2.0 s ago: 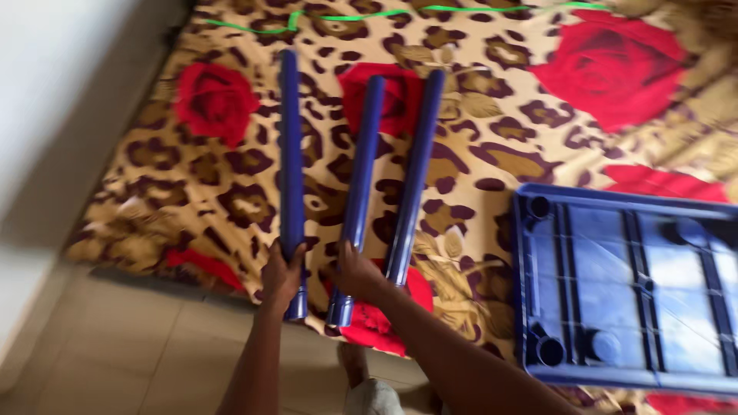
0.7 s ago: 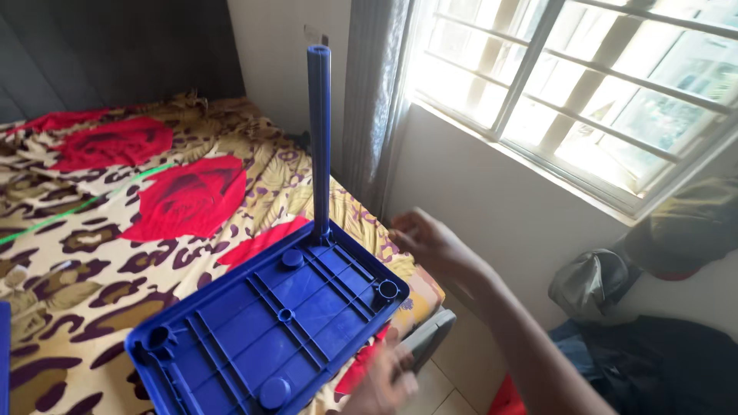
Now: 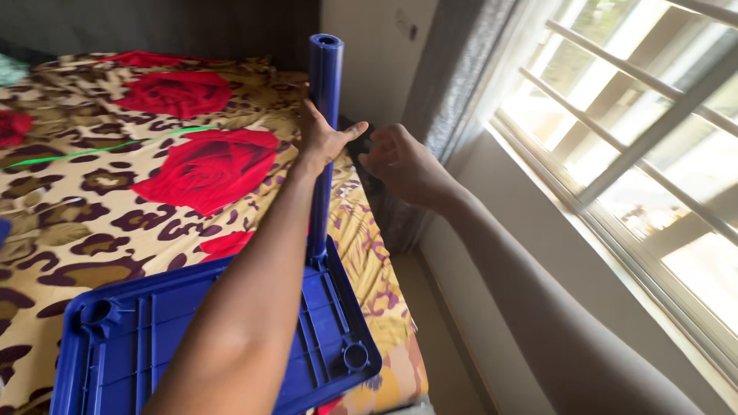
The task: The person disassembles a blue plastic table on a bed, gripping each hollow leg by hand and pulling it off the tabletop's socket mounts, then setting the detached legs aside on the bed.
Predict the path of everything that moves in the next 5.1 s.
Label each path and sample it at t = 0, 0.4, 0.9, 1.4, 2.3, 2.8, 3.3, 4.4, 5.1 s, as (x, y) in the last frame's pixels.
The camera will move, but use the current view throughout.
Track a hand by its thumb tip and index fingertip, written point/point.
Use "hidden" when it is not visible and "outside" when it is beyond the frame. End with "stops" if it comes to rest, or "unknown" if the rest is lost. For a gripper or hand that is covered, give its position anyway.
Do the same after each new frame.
blue hollow table leg: (323, 150) (338, 150) (360, 167) (355, 118) (341, 132) (345, 137) (325, 162) (357, 158) (351, 145)
left hand: (373, 115)/(313, 87) (337, 122)/(323, 113) (356, 145)/(328, 121) (362, 157)/(330, 146) (339, 171)/(312, 156) (333, 131)/(301, 133) (312, 162)/(297, 148) (347, 169)/(335, 145) (339, 137)/(291, 143)
right hand: (363, 164)/(378, 145) (310, 123)/(326, 80) (310, 115)/(322, 93) (359, 145)/(322, 117) (338, 126)/(329, 84) (328, 126)/(306, 106) (288, 126)/(285, 99) (325, 115)/(340, 100) (318, 121)/(334, 99)

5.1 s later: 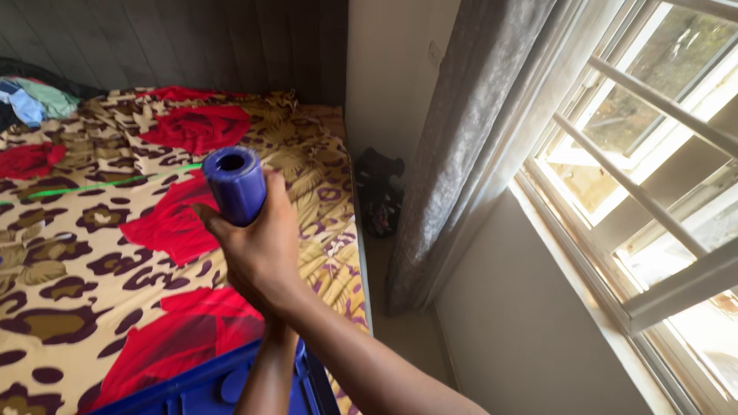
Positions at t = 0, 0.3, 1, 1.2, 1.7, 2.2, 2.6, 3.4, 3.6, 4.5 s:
blue hollow table leg: (254, 242) (259, 262) (259, 234) (284, 227) (287, 226) (261, 244) (262, 249) outside outside outside
left hand: (271, 215)/(215, 218) (278, 247)/(268, 221) (283, 237)/(233, 228) (293, 253)/(279, 212) (299, 227)/(263, 218) (274, 213)/(240, 208) (316, 249)/(305, 236) outside outside outside
right hand: (199, 215)/(243, 179) (216, 234)/(212, 202) (219, 236)/(226, 203) (277, 231)/(247, 203) (250, 216)/(254, 181) (210, 208)/(259, 163) (269, 222)/(248, 178) outside outside outside

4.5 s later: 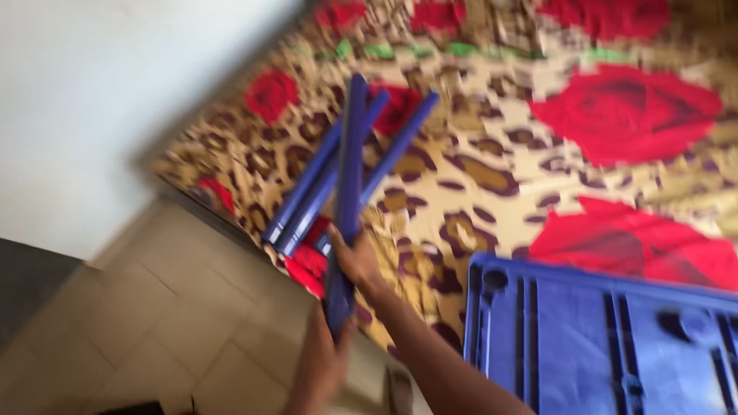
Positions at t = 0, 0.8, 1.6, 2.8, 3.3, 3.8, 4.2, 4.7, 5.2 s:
blue plastic tabletop: (617, 355) (640, 399) (615, 386) (633, 242) (639, 225) (657, 228) (676, 238) (635, 298) (592, 262)
blue hollow table leg: (348, 202) (374, 156) hidden hidden (582, 137) stops
left hand: (353, 319)/(326, 297) (351, 238)/(350, 219) outside (622, 182)/(612, 150) (657, 199)/(647, 136) (676, 178)/(659, 112) (680, 248)/(658, 180) (675, 181)/(667, 128) (582, 251)/(596, 226)
right hand: (331, 229)/(349, 228) (458, 393)/(500, 396) outside outside outside outside outside outside (597, 361)/(645, 334)

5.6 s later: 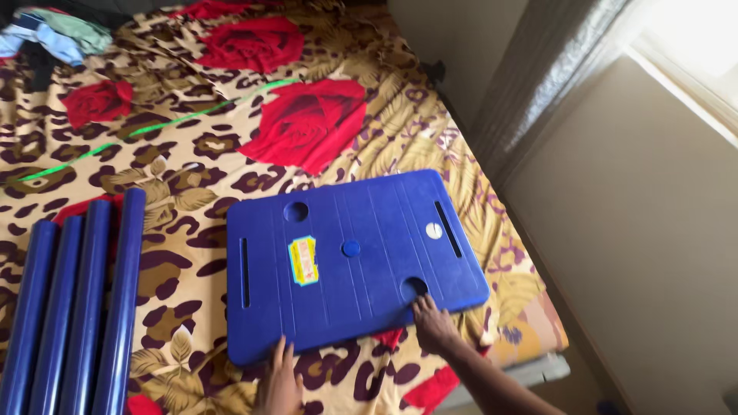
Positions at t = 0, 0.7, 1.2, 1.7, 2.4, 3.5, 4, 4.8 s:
blue plastic tabletop: (352, 249) (328, 236) (345, 250) (341, 279) (350, 279) (353, 291) (340, 293) (226, 304)
blue hollow table leg: (122, 305) (122, 305) (122, 305) (122, 305) (122, 305) outside outside (76, 98)
left hand: (309, 369)/(299, 327) (265, 276)/(280, 235) (282, 169)/(278, 132) (282, 235)/(272, 221) (312, 259)/(303, 239) (165, 356)/(126, 344) (132, 353)/(154, 333) (204, 241)/(189, 190)
right hand: (417, 333)/(411, 293) (400, 260)/(401, 234) (416, 150)/(409, 130) (342, 388)/(353, 351) (364, 384)/(360, 366) outside/(318, 394) outside (136, 155)/(153, 114)

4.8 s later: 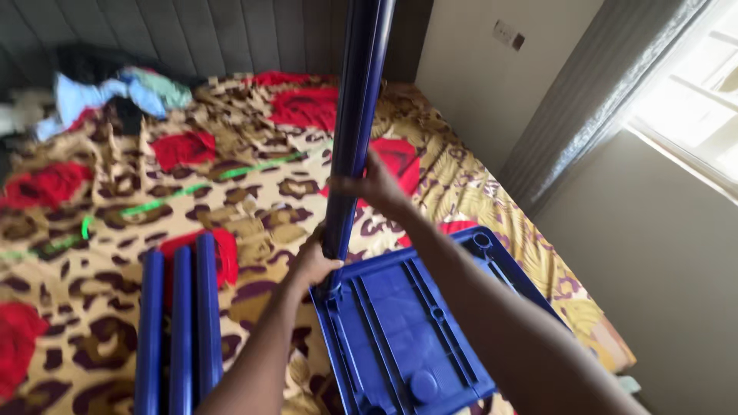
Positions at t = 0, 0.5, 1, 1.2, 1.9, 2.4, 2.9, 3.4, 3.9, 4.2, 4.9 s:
blue hollow table leg: (352, 138) (336, 176) (314, 192) (325, 198) (320, 206) (309, 200) (328, 195) (326, 208) (316, 205) (309, 203) (314, 207)
left hand: (353, 260)/(337, 217) (357, 250)/(346, 222) (328, 167)/(301, 145) (347, 159)/(333, 139) (344, 146)/(322, 134) (335, 155)/(307, 132) (345, 144)/(332, 130) (353, 157)/(326, 138) (335, 162)/(321, 154) (321, 175)/(320, 155) (335, 170)/(331, 147)
right hand: (333, 184)/(341, 154) (329, 198)/(337, 169) (287, 118)/(318, 103) (291, 116)/(334, 81) (281, 102)/(294, 69) (277, 112)/(282, 83) (299, 112)/(297, 78) (304, 138)/(314, 89) (315, 128)/(282, 88) (279, 126)/(276, 98) (314, 113)/(292, 80)

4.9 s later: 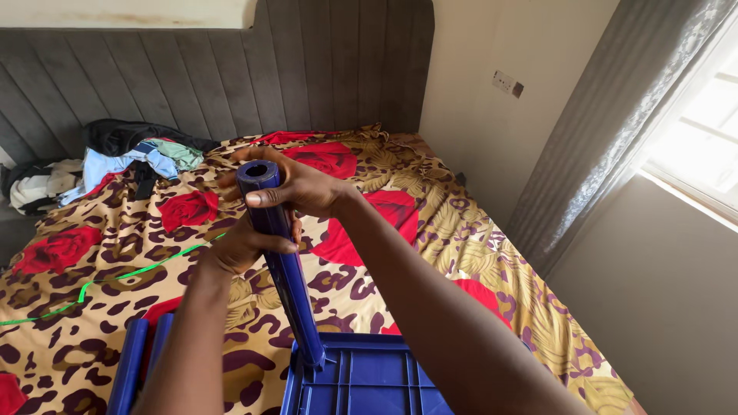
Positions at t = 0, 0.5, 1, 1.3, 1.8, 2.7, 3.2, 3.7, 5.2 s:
blue hollow table leg: (286, 277) (283, 267) (290, 260) (294, 267) (287, 262) (297, 259) (327, 234) stops
blue hollow table leg: (180, 334) (180, 334) (180, 334) (180, 334) (180, 334) (180, 334) outside outside outside
left hand: (294, 245)/(293, 220) (296, 206)/(270, 199) (304, 222)/(281, 208) (294, 212)/(274, 205) (298, 229)/(283, 209) (302, 248)/(292, 229) outside outside outside
right hand: (252, 200)/(239, 166) (233, 187)/(257, 171) (239, 197)/(244, 172) (239, 183)/(262, 161) (242, 200)/(242, 171) (234, 193)/(251, 169) outside/(377, 414) outside outside

